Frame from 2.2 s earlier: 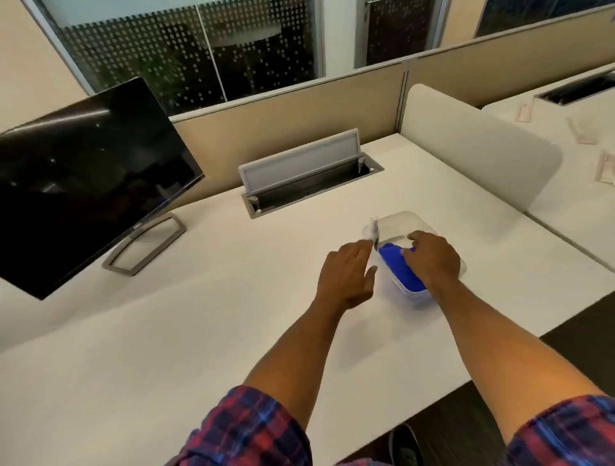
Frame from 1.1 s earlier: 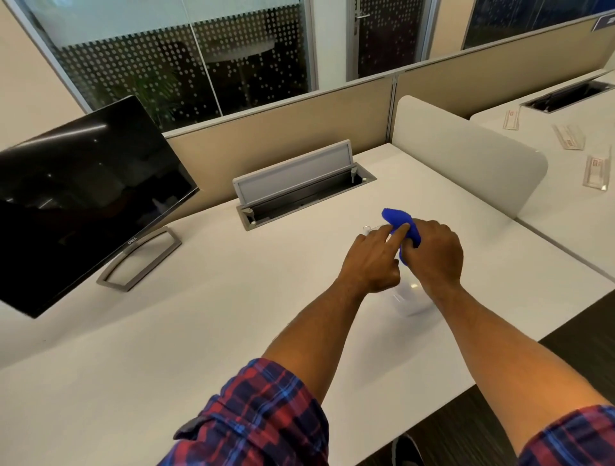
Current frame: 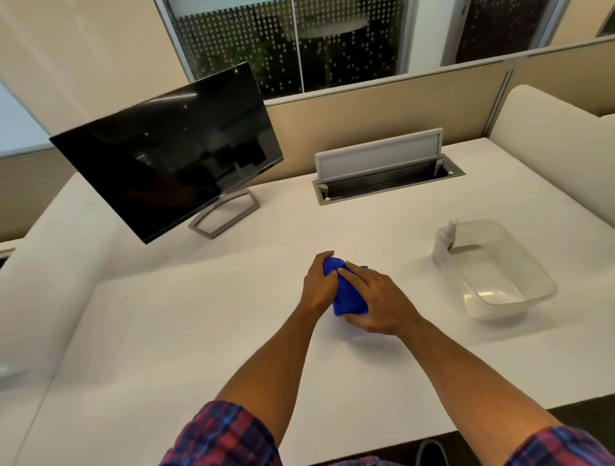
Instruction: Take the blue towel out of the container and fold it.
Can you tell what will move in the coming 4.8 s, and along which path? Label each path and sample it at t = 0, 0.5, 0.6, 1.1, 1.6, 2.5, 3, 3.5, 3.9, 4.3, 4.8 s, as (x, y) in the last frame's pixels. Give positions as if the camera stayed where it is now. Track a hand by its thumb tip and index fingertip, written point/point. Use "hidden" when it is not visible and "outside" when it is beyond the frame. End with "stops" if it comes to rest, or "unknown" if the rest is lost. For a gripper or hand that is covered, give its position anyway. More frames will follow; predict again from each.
small white spray bottle: (445, 241) (445, 241) (445, 241) (447, 239) (450, 236) hidden hidden (359, 273) (348, 270) (343, 268) (336, 272)
small clear bottle cap: (453, 224) (453, 224) (453, 224) (452, 224) (452, 224) hidden hidden (395, 253) (396, 262) (397, 272) (398, 284)
left hand: (335, 275)/(333, 255) (335, 297)/(327, 273) (341, 302)/(334, 279) (387, 262)/(387, 242) (444, 253)/(444, 223) (386, 254)/(383, 260) (352, 266)/(352, 278) (355, 267)/(350, 287) (343, 273)/(353, 278) (344, 275)/(345, 270) (330, 290)/(331, 278)
right hand: (343, 314)/(343, 270) (339, 318)/(343, 280) (339, 320)/(343, 280) (427, 228)/(440, 226) (453, 223)/(455, 226) (387, 241)/(392, 258) (353, 253)/(362, 272) (397, 245)/(399, 266) (399, 279)/(406, 278) (385, 274)/(392, 267) (327, 277)/(325, 277)

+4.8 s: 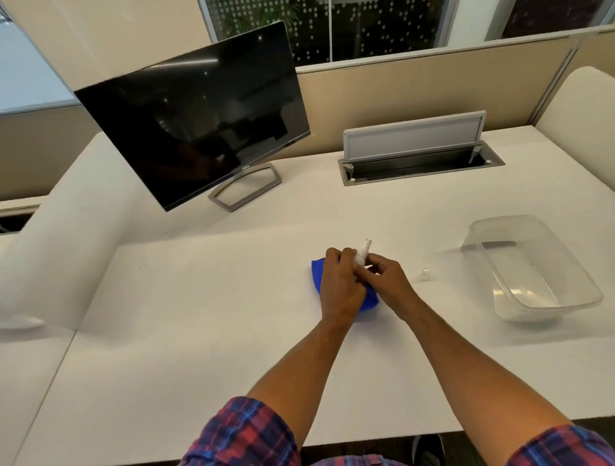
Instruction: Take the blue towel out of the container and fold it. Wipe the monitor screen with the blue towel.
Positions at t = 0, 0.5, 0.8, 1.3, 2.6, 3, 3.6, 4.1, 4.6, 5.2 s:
blue towel: (329, 281) (340, 285) (339, 292) (336, 290) (343, 290) (349, 289) (350, 290) (349, 288) (344, 282) (310, 266)
small white spray bottle: (361, 258) (360, 259) (351, 274) (340, 281) (348, 285) (396, 253) (408, 270) stops
left hand: (353, 275)/(355, 263) (336, 288)/(315, 260) (345, 298)/(324, 268) (345, 301)/(323, 279) (346, 303)/(327, 273) (347, 303)/(326, 273) (349, 303)/(323, 266) (343, 288)/(326, 278) (328, 274)/(328, 270) (293, 227)/(295, 224)
right hand: (352, 261)/(350, 261) (351, 250)/(353, 229) (349, 280)/(338, 254) (348, 284)/(329, 265) (357, 288)/(339, 279) (387, 258)/(402, 224) (389, 272)/(415, 239) (389, 281)/(423, 250) (362, 286)/(361, 272) (307, 239)/(307, 229)

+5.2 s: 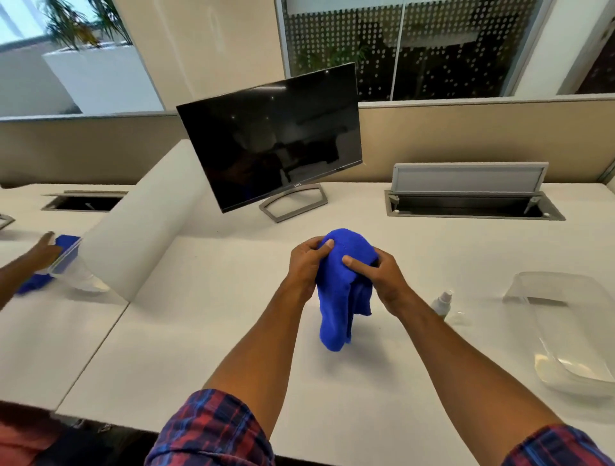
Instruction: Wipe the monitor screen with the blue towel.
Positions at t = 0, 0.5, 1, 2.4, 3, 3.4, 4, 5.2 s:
blue towel: (343, 283) (308, 234) (244, 178) (222, 130) (257, 125) (269, 124) (291, 126) (324, 119)
left hand: (333, 245)/(335, 242) (293, 204)/(295, 210) (208, 150)/(210, 148) (183, 105)/(191, 100) (228, 94)/(228, 93) (246, 94)/(243, 91) (252, 93)/(245, 97) (282, 87)/(279, 78)
right hand: (345, 256)/(347, 248) (303, 208)/(298, 207) (241, 160)/(243, 140) (229, 139)/(215, 119) (256, 124)/(248, 100) (270, 124)/(259, 103) (275, 105)/(287, 87) (322, 88)/(322, 74)

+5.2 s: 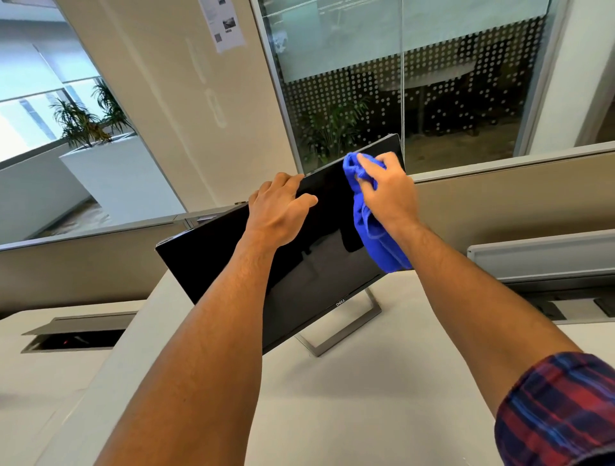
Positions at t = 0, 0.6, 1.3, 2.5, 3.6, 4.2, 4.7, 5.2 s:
blue towel: (370, 217) (396, 198) (398, 218) (330, 240) (274, 270) (213, 281) (222, 299) (235, 284)
left hand: (310, 194)/(300, 175) (307, 193)/(301, 175) (307, 194)/(301, 174) (304, 182)/(304, 179) (172, 263)/(183, 234) (155, 266)/(183, 241) (166, 274)/(178, 234) (184, 277)/(181, 233)
right hand: (361, 177)/(358, 158) (391, 159)/(392, 140) (396, 183)/(394, 164) (324, 209)/(324, 184) (271, 250)/(265, 224) (209, 269)/(204, 241) (217, 299)/(209, 274) (219, 294)/(224, 261)

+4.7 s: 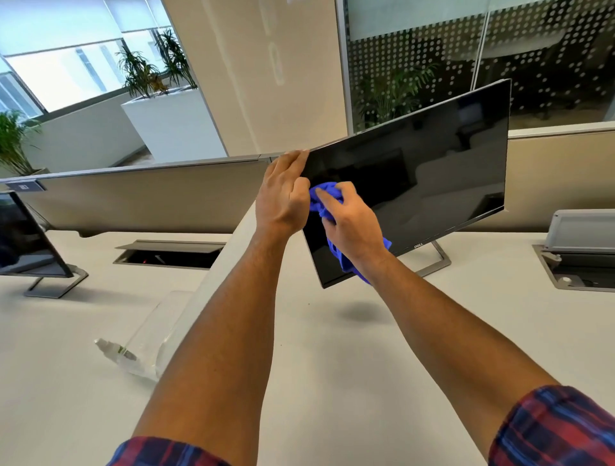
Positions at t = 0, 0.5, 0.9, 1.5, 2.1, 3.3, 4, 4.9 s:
blue towel: (329, 216) (344, 203) (358, 200) (407, 202) (426, 180) (497, 165) (491, 188) (455, 198)
left hand: (300, 178)/(304, 150) (311, 185)/(306, 149) (316, 182)/(308, 150) (360, 151)/(349, 133) (391, 144)/(378, 128) (428, 127)/(402, 120) (427, 126)/(399, 120) (430, 134)/(402, 120)
right hand: (325, 215)/(320, 192) (330, 209)/(335, 183) (362, 200)/(352, 179) (399, 179)/(393, 156) (433, 175)/(420, 160) (498, 124)/(498, 113) (488, 152)/(490, 141) (456, 164)/(463, 152)

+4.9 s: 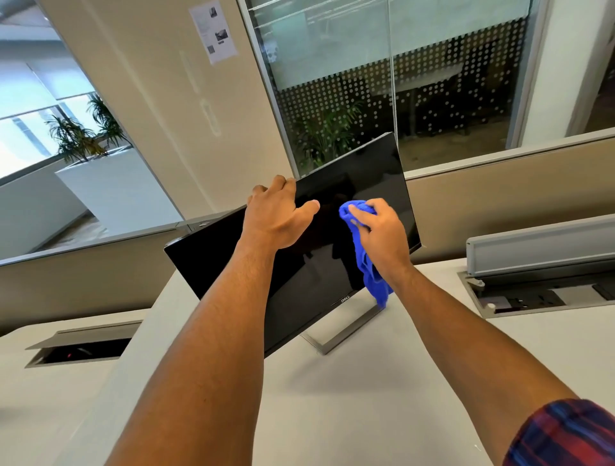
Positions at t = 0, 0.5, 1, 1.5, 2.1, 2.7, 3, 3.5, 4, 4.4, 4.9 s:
blue towel: (363, 250) (337, 233) (321, 254) (299, 266) (240, 284) (272, 312) (233, 295) (270, 282) (302, 264) (314, 260) (332, 243)
left hand: (314, 200)/(291, 186) (314, 205)/(291, 183) (256, 239)/(240, 203) (225, 251)/(209, 220) (200, 243)/(206, 223) (192, 240)/(204, 228) (200, 243)/(205, 225) (203, 243)/(205, 223) (247, 243)/(221, 214) (287, 216)/(263, 197) (296, 218)/(268, 198)
right hand: (357, 218)/(362, 204) (333, 232)/(332, 210) (319, 245)/(318, 221) (294, 256)/(289, 235) (247, 289)/(241, 265) (211, 300)/(202, 283) (238, 307)/(225, 289) (271, 297)/(257, 280) (304, 276)/(294, 256) (319, 264)/(307, 247) (343, 248)/(330, 232)

